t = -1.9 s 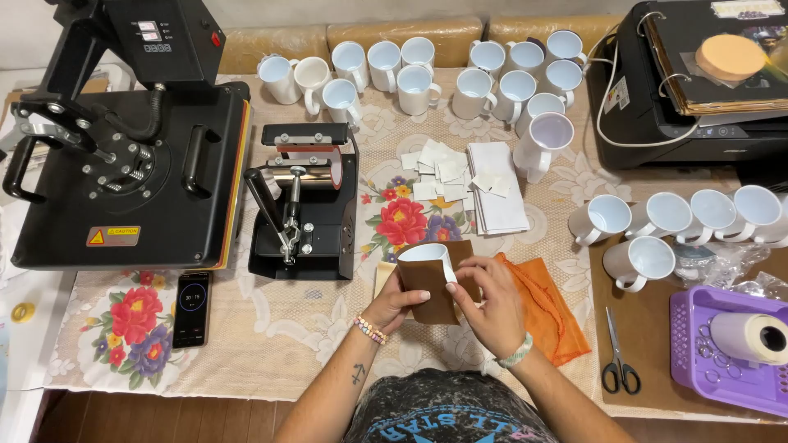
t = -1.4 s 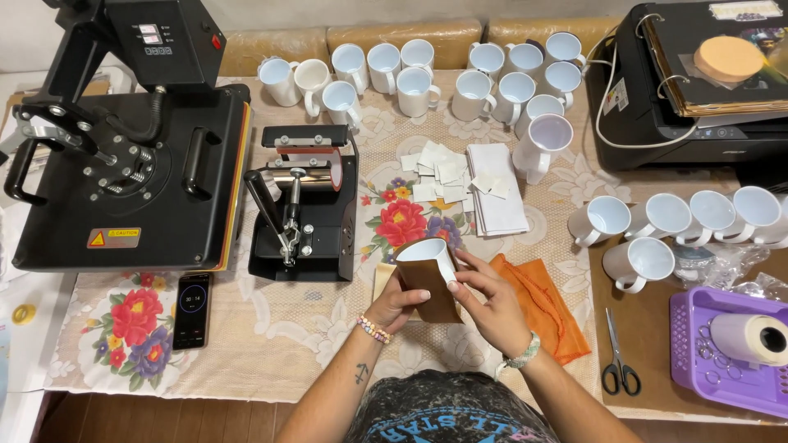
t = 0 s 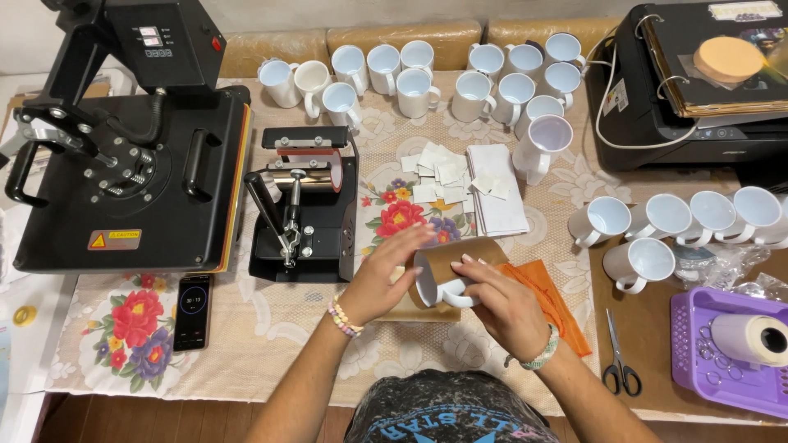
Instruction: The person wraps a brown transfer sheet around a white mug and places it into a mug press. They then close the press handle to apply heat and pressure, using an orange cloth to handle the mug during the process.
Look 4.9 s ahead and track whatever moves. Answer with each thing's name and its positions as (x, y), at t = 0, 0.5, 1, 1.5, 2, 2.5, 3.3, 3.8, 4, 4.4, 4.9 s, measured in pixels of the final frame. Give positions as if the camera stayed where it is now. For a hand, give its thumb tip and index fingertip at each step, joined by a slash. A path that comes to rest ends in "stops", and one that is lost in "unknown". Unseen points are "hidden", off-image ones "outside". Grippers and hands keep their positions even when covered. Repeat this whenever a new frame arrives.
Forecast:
white mug: (451, 276) (447, 282) (445, 283) (443, 283) (444, 282) (431, 274) (452, 263) (452, 260) (431, 277) (432, 271) (448, 286)
brown transfer sheet: (459, 260) (455, 263) (452, 264) (451, 260) (451, 260) (436, 241) (450, 264) (448, 288) (438, 309) (441, 301) (447, 295)
cream protective sheet: (416, 308) (416, 308) (416, 308) (416, 308) (416, 308) (416, 308) (416, 308) (416, 308) (411, 303) (404, 297) (400, 293)
left hand: (423, 271)/(436, 235) (432, 270)/(449, 271) (440, 280)/(450, 270) (440, 282)/(446, 271) (439, 280)/(445, 272) (403, 280)/(394, 223) (425, 286)/(418, 248) (441, 341)/(419, 238) (450, 324)/(405, 229) (452, 315)/(394, 221) (393, 310)/(359, 281)
right hand: (461, 295)/(465, 297) (456, 303)/(457, 305) (453, 300)/(453, 304) (454, 298)/(453, 305) (451, 305)/(454, 307) (467, 297)/(473, 291) (488, 261)/(480, 262) (483, 275)/(495, 270) (460, 296)/(475, 281) (457, 289)/(472, 270) (465, 287)/(476, 282)

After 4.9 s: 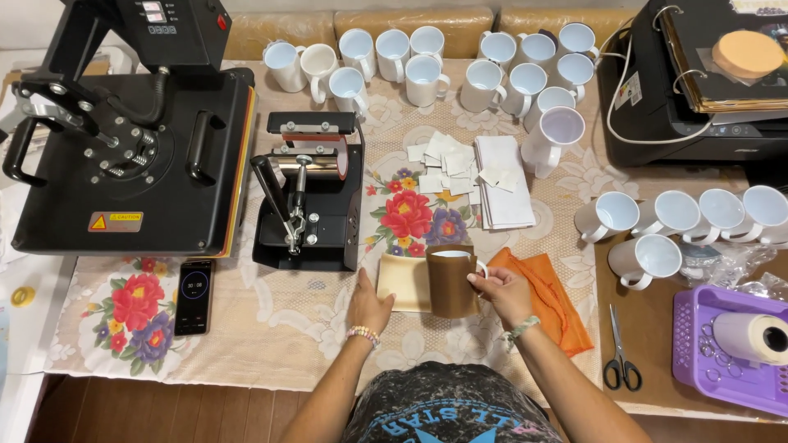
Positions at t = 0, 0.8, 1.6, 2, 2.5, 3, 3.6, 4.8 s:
white mug: (452, 277) (459, 248) (423, 289) (425, 322) (427, 312) (423, 283) (420, 276) (436, 277)
brown transfer sheet: (451, 287) (463, 239) (416, 248) (457, 326) (463, 308) (457, 288) (440, 281) (455, 279)
cream protective sheet: (405, 283) (456, 270) (447, 262) (456, 292) (470, 284) (467, 271) (451, 267) (448, 248)
left hand: (396, 300)/(362, 270) (446, 285)/(427, 253) (437, 334)/(425, 246) (431, 352)/(429, 274) (442, 347)/(432, 258) (458, 324)/(436, 239) (433, 318)/(424, 256) (423, 284)/(425, 283)
right hand: (469, 279)/(480, 274) (479, 258)/(488, 251) (464, 316)/(473, 297) (488, 349)/(486, 341) (486, 323)/(489, 323) (474, 308)/(481, 310) (437, 324)/(461, 298) (446, 312)/(446, 309)

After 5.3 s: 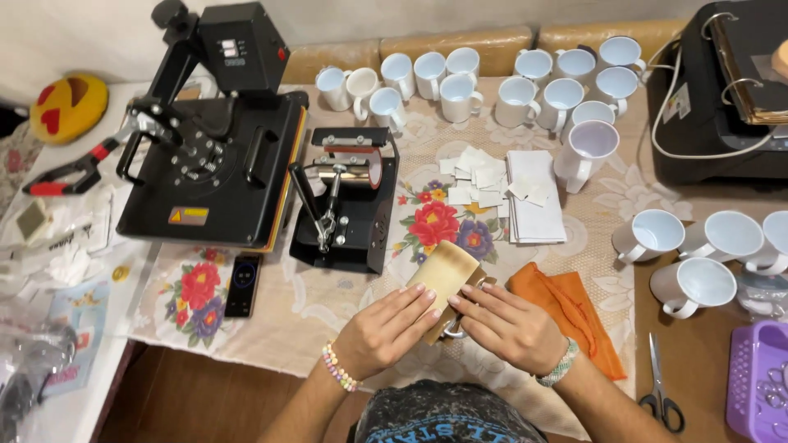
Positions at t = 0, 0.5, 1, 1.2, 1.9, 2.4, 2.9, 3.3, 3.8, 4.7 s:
white mug: (446, 295) (470, 275) (447, 188) (429, 180) (425, 181) (420, 182) (417, 182) (395, 175) (369, 172) (364, 170)
brown transfer sheet: (470, 285) (433, 279) (404, 178) (388, 166) (388, 169) (384, 165) (381, 166) (358, 165) (335, 165) hidden
cream protective sheet: (441, 278) (469, 260) (430, 169) (402, 182) (397, 185) (391, 187) (389, 187) (362, 161) (335, 158) (330, 152)
black mug press lever: (304, 191) (304, 191) (312, 177) (297, 173) (304, 296) (336, 305) (339, 306) (339, 304) (338, 303) (277, 293)
left hand: (428, 325)/(436, 312) (410, 302)/(414, 283) (319, 186)/(300, 166) (310, 161)/(305, 156) (313, 323)/(298, 335) (338, 319)/(337, 328) (339, 320)/(339, 329) (339, 319)/(337, 330) (340, 318)/(342, 326) (292, 299)/(295, 298)
right hand: (465, 326)/(462, 319) (488, 286)/(482, 281) (438, 195)/(441, 180) (414, 180)/(417, 165) (404, 177)/(410, 171) (395, 179)/(398, 173) (392, 181)/(395, 173) (379, 169)/(382, 168) (356, 167)/(354, 167) (345, 167)/(343, 152)

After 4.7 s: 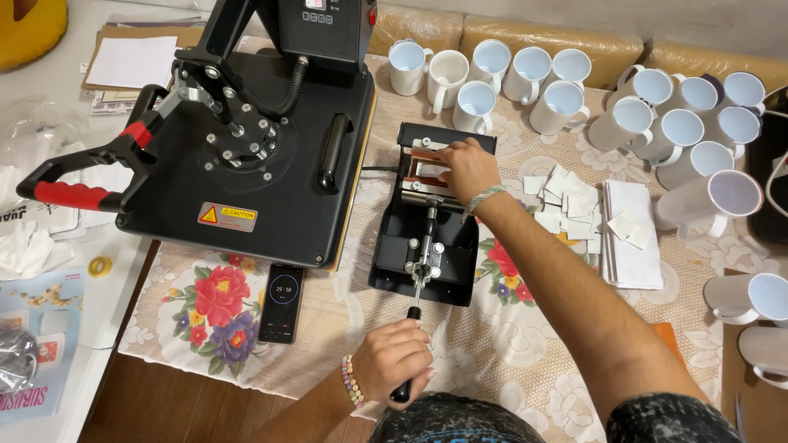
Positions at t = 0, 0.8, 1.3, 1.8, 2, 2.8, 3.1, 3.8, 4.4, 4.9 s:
black mug press lever: (405, 357) (427, 231) (434, 199) (433, 203) (433, 203) (433, 203) (433, 203) (426, 194) (420, 190) (419, 190)
orange cloth: (665, 342) (665, 342) (665, 342) (665, 342) (665, 342) (665, 342) (690, 373) (677, 379) (626, 353) (618, 347)
left hand: (431, 369)/(429, 363) (454, 244)/(448, 252) (454, 200)/(445, 214) (376, 71)/(337, 22) (368, 69)/(324, 26) (389, 128)/(370, 92) (447, 304)/(444, 285) (457, 170)/(431, 147) (452, 170)/(436, 167) (452, 169)/(430, 167)
right hand: (441, 179)/(441, 160) (471, 172)/(468, 171) (517, 195)/(513, 197) (561, 230)/(559, 228) (577, 237)/(574, 237) (588, 272)/(587, 270) (653, 341)/(674, 326) (606, 346)/(622, 352) (552, 315)/(568, 321) (546, 314)/(562, 312)

